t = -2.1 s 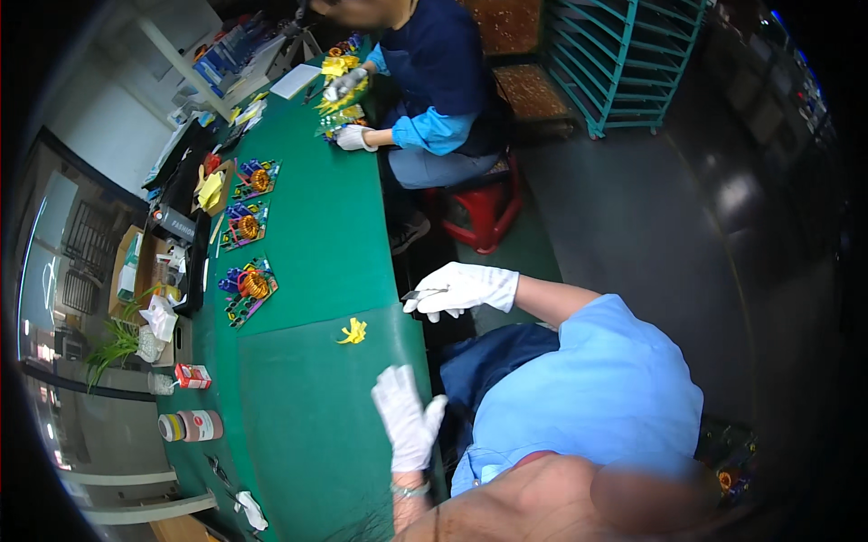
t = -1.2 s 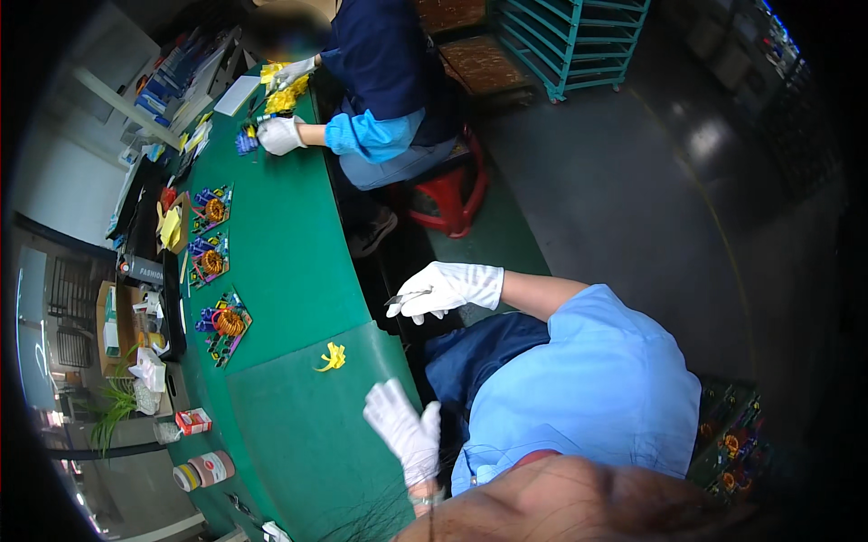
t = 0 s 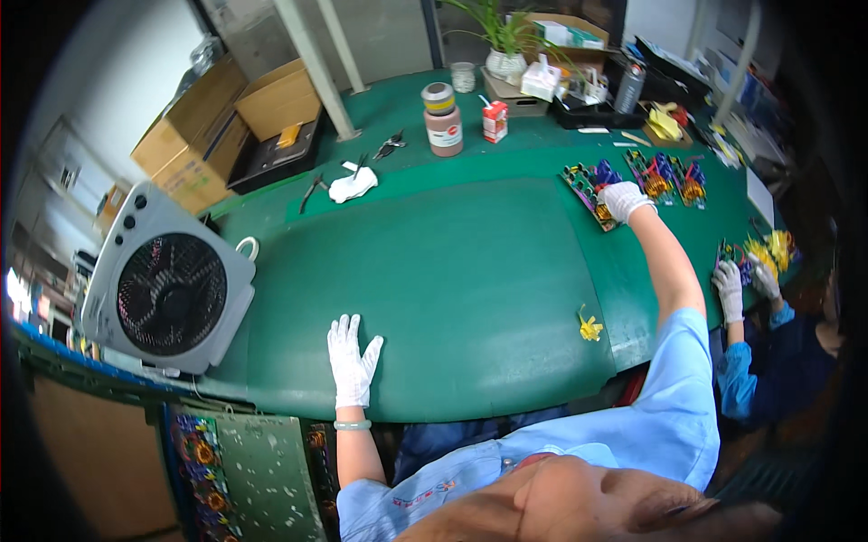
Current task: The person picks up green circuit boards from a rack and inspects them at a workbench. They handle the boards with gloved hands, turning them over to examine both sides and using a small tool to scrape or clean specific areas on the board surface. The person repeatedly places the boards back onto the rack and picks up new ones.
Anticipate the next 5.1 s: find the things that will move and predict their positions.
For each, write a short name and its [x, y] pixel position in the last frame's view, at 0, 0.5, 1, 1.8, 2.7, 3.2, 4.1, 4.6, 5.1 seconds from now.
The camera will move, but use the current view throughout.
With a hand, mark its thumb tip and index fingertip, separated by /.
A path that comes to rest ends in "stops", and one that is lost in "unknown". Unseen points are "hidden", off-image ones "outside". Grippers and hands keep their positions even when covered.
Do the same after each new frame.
green circuit board with copper coil and blue capacitors: [594, 194] [485, 315] [461, 313] [467, 305] [465, 297] [458, 303] [471, 328] [477, 341] [478, 345]
small metal scraper blade: hidden hidden hidden [524, 289] [525, 291] hidden hidden [462, 301] [462, 299]
left hand: [378, 341]/[356, 318] [375, 339]/[355, 319] [377, 342]/[358, 316] [442, 324]/[433, 317] [451, 338]/[453, 340] [440, 345]/[445, 340] [449, 331]/[442, 293] [458, 342]/[449, 307] [457, 343]/[450, 306]
right hand: [609, 205]/[608, 202] [449, 290]/[469, 278] [482, 245]/[485, 229] [504, 298]/[494, 295] [511, 312]/[502, 306] [526, 327]/[508, 326] [499, 285]/[500, 282] [469, 320]/[480, 311] [468, 314]/[482, 308]

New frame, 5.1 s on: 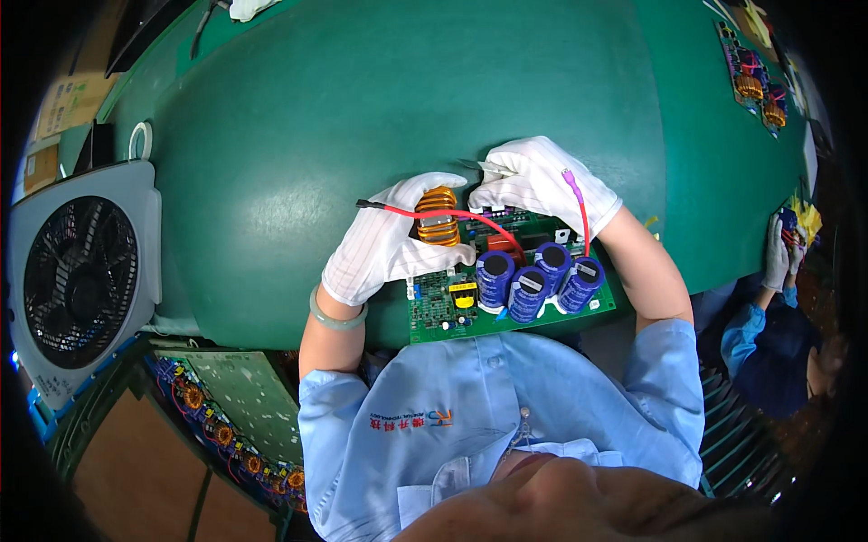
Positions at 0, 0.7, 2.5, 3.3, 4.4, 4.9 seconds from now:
green circuit board with copper coil and blue capacitors: [505, 272] [503, 270] [484, 250] [508, 195] stops
small metal scraper blade: [472, 165] [508, 180] [574, 176] [661, 153] hidden hidden
left hand: [468, 260]/[454, 184] [466, 270]/[450, 188] [444, 227]/[435, 182] [419, 152]/[433, 148] [366, 152]/[375, 130] [459, 218]/[483, 171]
right hand: [482, 196]/[503, 182] [524, 192]/[540, 187] [555, 220]/[570, 219] [618, 144]/[606, 142] [592, 223]/[590, 197] [587, 222]/[580, 190]

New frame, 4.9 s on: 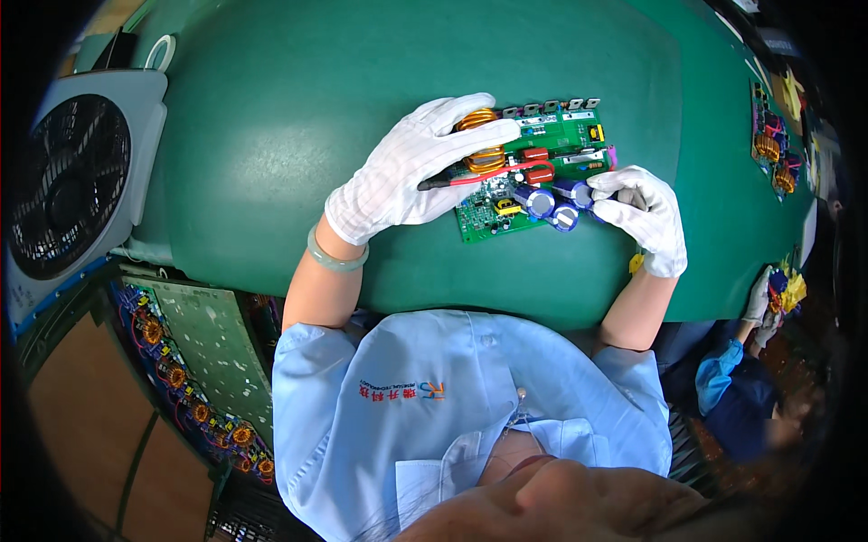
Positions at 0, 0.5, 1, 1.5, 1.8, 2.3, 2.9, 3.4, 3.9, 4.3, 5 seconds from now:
green circuit board with copper coil and blue capacitors: [532, 169] [531, 164] [507, 126] [455, 93] [461, 103] [459, 104] [462, 105] [463, 105] [467, 101] [469, 100] [481, 98]
small metal scraper blade: hidden [704, 153] [655, 150] [580, 151] [540, 155] [529, 156] [536, 163] [532, 166] [511, 146] stops
left hand: [477, 177]/[514, 133] [477, 172]/[476, 139] [453, 160]/[470, 130] [374, 98]/[406, 102] [372, 96]/[409, 108] [369, 98]/[408, 111] [370, 101]/[405, 109] [374, 100]/[411, 114] [387, 100]/[414, 111] [380, 95]/[417, 113] [389, 93]/[420, 107]
right hand: [598, 213]/[597, 182] [673, 130]/[646, 117] [621, 140]/[606, 120] [578, 166]/[580, 136] [550, 168]/[558, 146] [537, 168]/[548, 150] [547, 173]/[553, 153] [545, 179]/[549, 162] [522, 155]/[530, 141] stops

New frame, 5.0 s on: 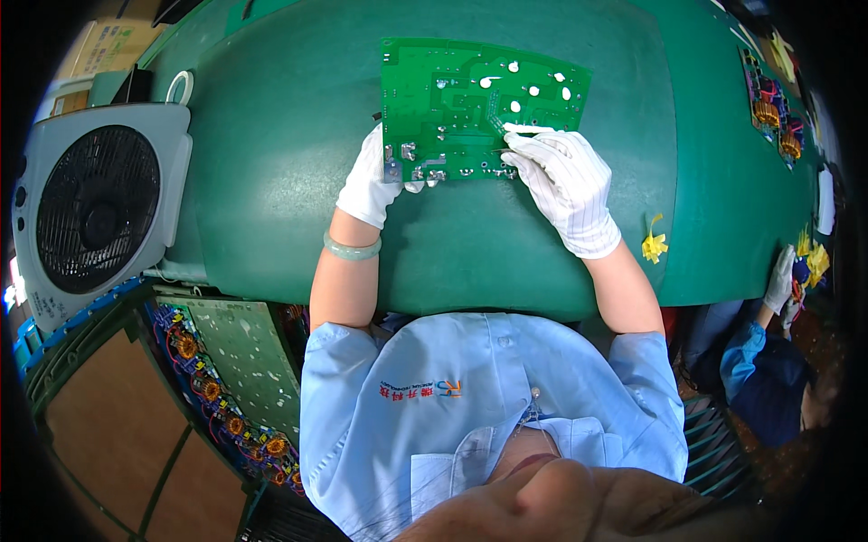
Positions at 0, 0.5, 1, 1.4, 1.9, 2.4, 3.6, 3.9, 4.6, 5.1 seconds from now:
small metal scraper blade: [500, 150] [501, 149] [501, 152] [684, 136] [634, 76] [638, 79] [457, 160] [454, 161] [466, 165] [465, 166]
left hand: [395, 116]/[426, 127] [400, 113]/[433, 126] [403, 112]/[434, 124] [401, 110]/[430, 123] [392, 116]/[423, 128] [387, 119]/[418, 131] [415, 110]/[440, 128] stops
right hand: [515, 156]/[519, 142] [516, 156]/[518, 139] [516, 160]/[520, 144] [656, 110]/[659, 106] [627, 98]/[616, 77] [621, 108]/[621, 84] [482, 169]/[473, 144] stops

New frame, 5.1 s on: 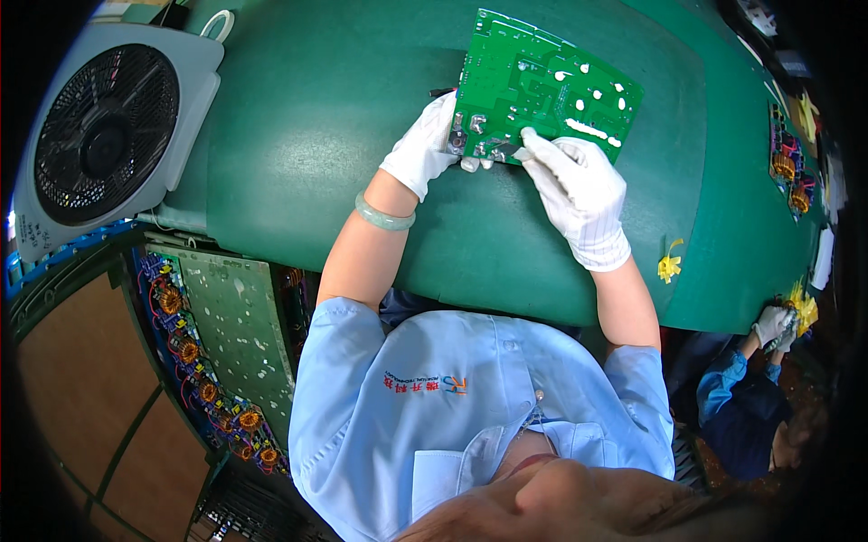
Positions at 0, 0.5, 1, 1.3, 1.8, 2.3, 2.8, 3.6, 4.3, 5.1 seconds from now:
green circuit board with copper coil and blue capacitors: [542, 98] [543, 97] [544, 98] [542, 98] [544, 98] [547, 107] [551, 111] [526, 115] [500, 111] [498, 110]
small metal scraper blade: [519, 154] [508, 159] [507, 156] [493, 171] [495, 166] [497, 160] [500, 155] [583, 132] [635, 122] [618, 131]
left hand: [479, 88]/[497, 113] [480, 86]/[497, 115] [478, 84]/[497, 113] [489, 131]/[490, 103] [481, 89]/[497, 113] [479, 91]/[499, 114] [481, 95]/[503, 115] [449, 97]/[474, 113] [426, 92]/[451, 106] [424, 96]/[449, 113]
right hand: [529, 165]/[529, 135] [530, 172]/[526, 145] [527, 171]/[526, 144] [511, 184]/[505, 160] [589, 148]/[599, 139] [567, 152]/[572, 137] [524, 162]/[524, 142] [678, 128]/[682, 122] [647, 135]/[636, 130] [644, 135]/[634, 129]

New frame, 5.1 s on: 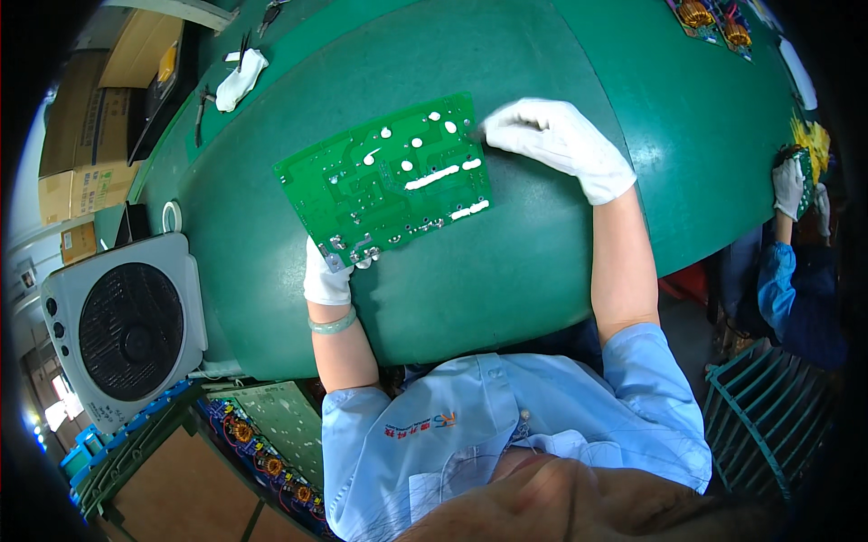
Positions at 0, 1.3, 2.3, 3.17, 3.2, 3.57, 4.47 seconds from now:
small metal scraper blade: [479, 133] [505, 58] [518, 86] [523, 91] [527, 90] [531, 85] hidden
left hand: [324, 209]/[355, 206] [327, 207]/[358, 207] [338, 205]/[365, 201] [338, 200]/[364, 195] [340, 201]/[367, 197] [333, 201]/[370, 204] [354, 224]/[340, 196]
right hand: [500, 119]/[498, 115] [512, 79]/[506, 42] [482, 102]/[481, 90] [485, 114]/[486, 95] [486, 113]/[487, 95] [488, 117]/[482, 99] [461, 125]/[457, 109]

